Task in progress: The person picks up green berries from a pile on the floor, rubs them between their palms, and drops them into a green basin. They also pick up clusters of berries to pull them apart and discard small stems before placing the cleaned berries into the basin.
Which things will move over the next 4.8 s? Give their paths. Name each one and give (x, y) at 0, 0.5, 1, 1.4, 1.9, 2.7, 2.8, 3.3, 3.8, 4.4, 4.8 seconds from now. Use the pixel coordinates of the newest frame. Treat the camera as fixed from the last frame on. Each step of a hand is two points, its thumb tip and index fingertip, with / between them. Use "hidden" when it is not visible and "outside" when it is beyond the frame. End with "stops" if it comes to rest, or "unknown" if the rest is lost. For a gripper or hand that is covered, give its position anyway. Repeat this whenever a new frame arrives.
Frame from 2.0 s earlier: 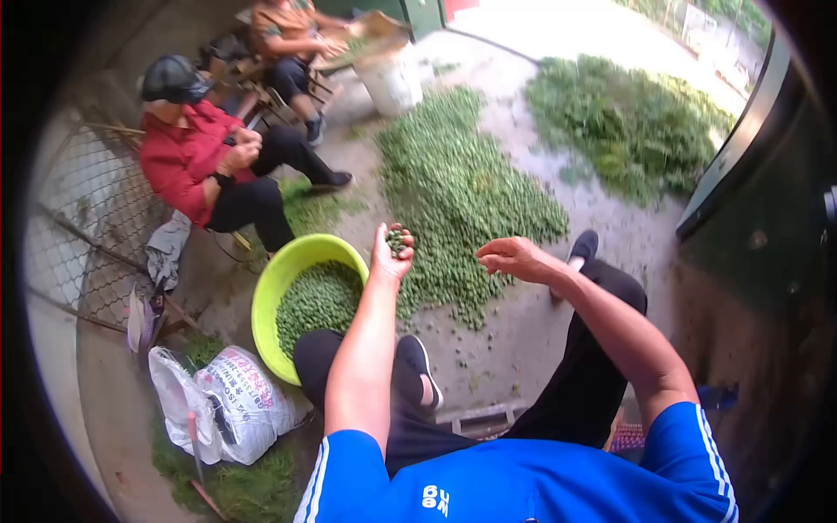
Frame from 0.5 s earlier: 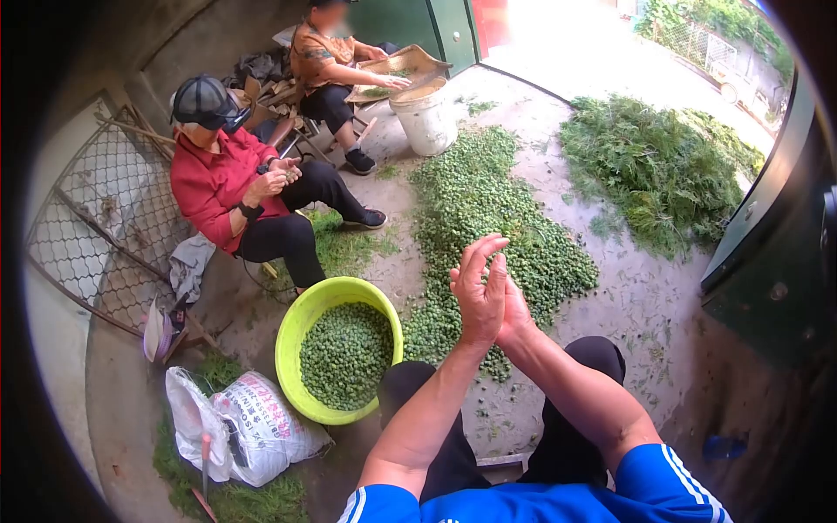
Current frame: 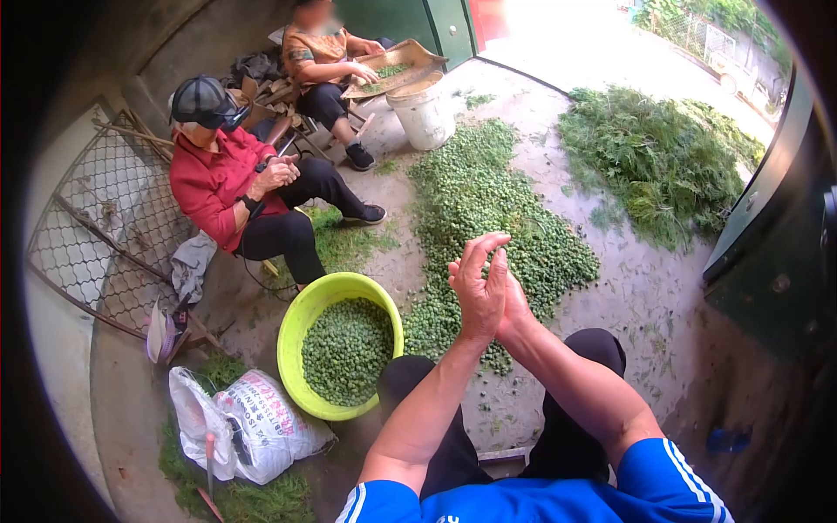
handful of green berries: hidden (504, 275) (514, 260) (518, 261) (525, 258) (513, 266) (513, 266) (515, 265) (508, 277) (521, 268) (533, 267)
left hand: (505, 251)/(506, 239) (497, 254)/(500, 238) (496, 262)/(500, 248) (487, 262)/(491, 249) (486, 253)/(488, 241) (506, 277)/(495, 247) (504, 279)/(495, 249) (499, 274)/(494, 255) (498, 266)/(499, 255) (475, 112)/(461, 90) (504, 160)/(487, 117)
right hand: (497, 253)/(475, 250) (511, 253)/(485, 250) (530, 239)/(507, 229) (535, 240)/(511, 232) (546, 239)/(519, 227) (520, 243)/(497, 243) (519, 245)/(497, 243) (522, 245)/(502, 245) (520, 253)/(503, 252) (536, 248)/(513, 238) (549, 245)/(525, 235)

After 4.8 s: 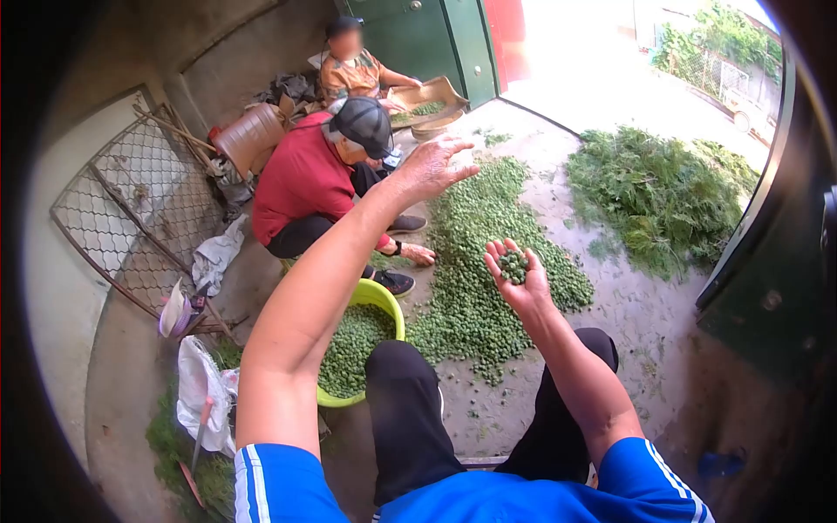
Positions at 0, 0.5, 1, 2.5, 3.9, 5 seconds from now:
handful of green berries: (513, 267) (519, 266) (526, 264) (506, 261) (493, 269) (519, 278)
left hand: (479, 171)/(473, 143) (498, 110)/(487, 80) (494, 125)/(487, 97) (503, 274)/(501, 262) (319, 280)/(313, 257) (224, 255)/(73, 248)
right hand: (527, 249)/(507, 240) (533, 249)/(514, 239) (541, 248)/(520, 235) (515, 246)/(501, 239) (497, 252)/(483, 247) (527, 257)/(511, 250)

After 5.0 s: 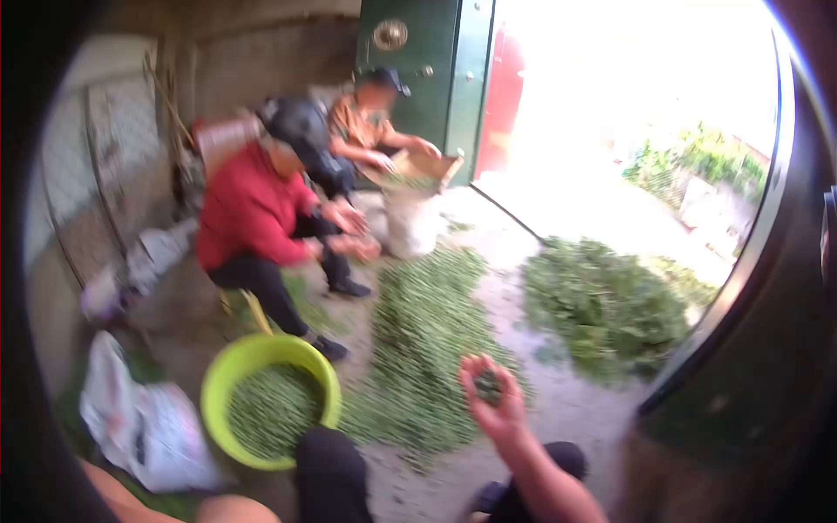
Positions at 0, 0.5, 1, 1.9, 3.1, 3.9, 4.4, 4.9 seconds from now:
handful of green berries: (488, 386) (493, 371) (479, 369) (463, 373) (457, 390) (460, 392) (476, 373) (471, 375)
right hand: (500, 366)/(484, 357) (512, 349)/(491, 338) (497, 354)/(480, 347) (479, 357)/(458, 344) (464, 364)/(448, 371) (459, 366)/(446, 374) (493, 356)/(471, 342) (487, 359)/(465, 344)

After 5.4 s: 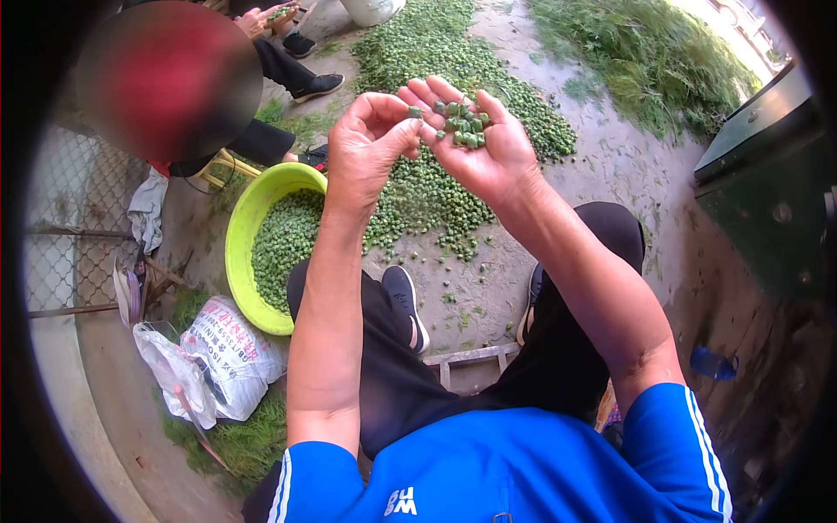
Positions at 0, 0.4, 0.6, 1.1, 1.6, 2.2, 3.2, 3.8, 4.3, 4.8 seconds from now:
handful of green berries: (464, 123) (463, 123) (462, 124) (449, 136) (446, 144) (456, 137) (465, 136) (449, 142) stops
left hand: (415, 122)/(409, 108) (425, 134)/(426, 116) (433, 134)/(431, 121) (421, 119)/(419, 111) (428, 130)/(427, 116) (409, 139)/(413, 129) (454, 153)/(454, 141) (430, 137)/(434, 129) (393, 127)/(405, 117) (426, 139)/(427, 130)
right hand: (476, 92)/(429, 78) (479, 91)/(432, 75) (480, 91)/(430, 78) (462, 97)/(414, 87) (458, 108)/(415, 104) (464, 100)/(415, 92) (474, 101)/(432, 94) (461, 104)/(412, 99) stops

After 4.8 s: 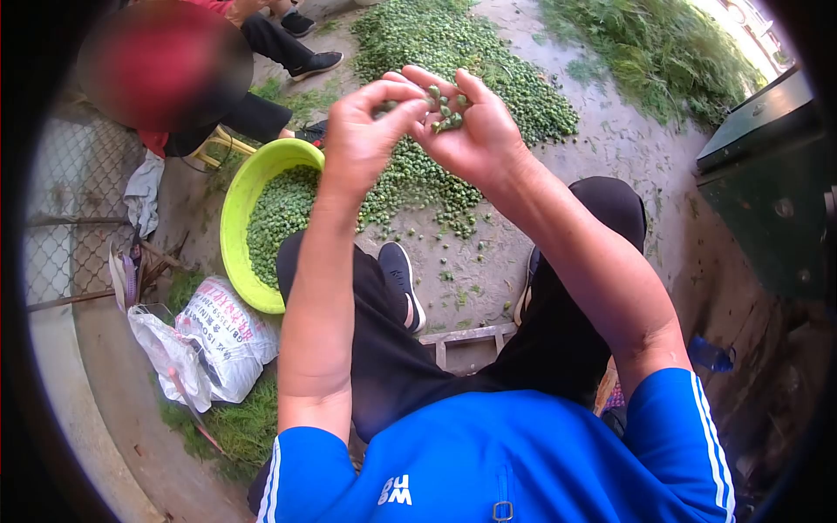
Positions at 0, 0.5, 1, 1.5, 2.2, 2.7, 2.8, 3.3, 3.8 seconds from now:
handful of green berries: (445, 111) (438, 116) (447, 120) (452, 115) (437, 133) (453, 122) (456, 121) (453, 120) (449, 120)
left hand: (425, 103)/(426, 94) (238, 161)/(234, 145) (421, 107)/(433, 94) (447, 129)/(444, 112) (373, 92)/(391, 81) (434, 128)/(438, 115) (436, 134)/(440, 122) (397, 110)/(389, 99) (369, 97)/(376, 86)
right hand: (462, 74)/(409, 71) (455, 69)/(390, 71) (461, 77)/(410, 82) (454, 77)/(396, 82) (453, 83)/(400, 84) (470, 74)/(411, 69) (472, 75)/(414, 71) (413, 90)/(404, 102) (468, 66)/(403, 79)

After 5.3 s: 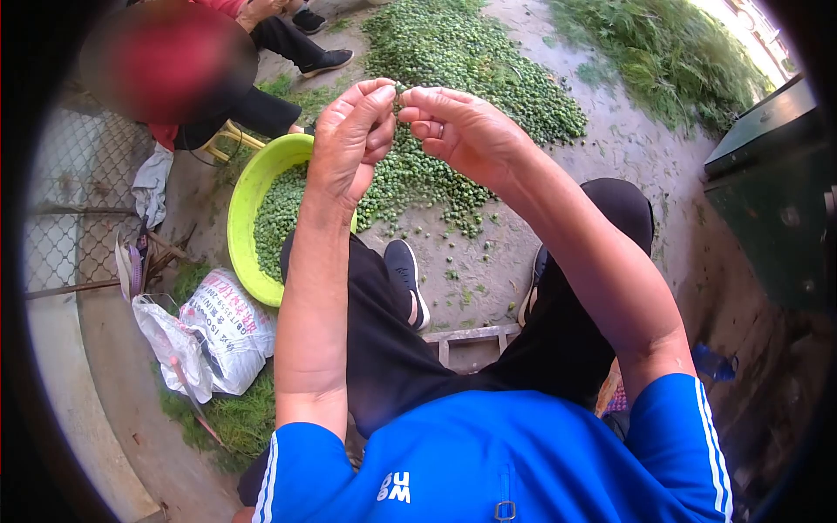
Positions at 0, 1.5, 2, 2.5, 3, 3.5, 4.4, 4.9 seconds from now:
handful of green berries: hidden hidden hidden hidden (419, 167) (416, 106) (494, 85) (478, 91)
left hand: (388, 90)/(393, 85) (244, 213)/(242, 198) (251, 196)/(243, 177) (403, 167)/(388, 148) (419, 151)/(414, 158) (400, 94)/(415, 90) (377, 46)/(417, 36) (218, 122)/(215, 110)
right hand: (418, 90)/(410, 100) (672, 121)/(670, 109) (524, 138)/(514, 104) (553, 193)/(546, 166) (574, 202)/(561, 169) (537, 91)/(510, 102) (517, 58)/(476, 39) (498, 60)/(448, 45)

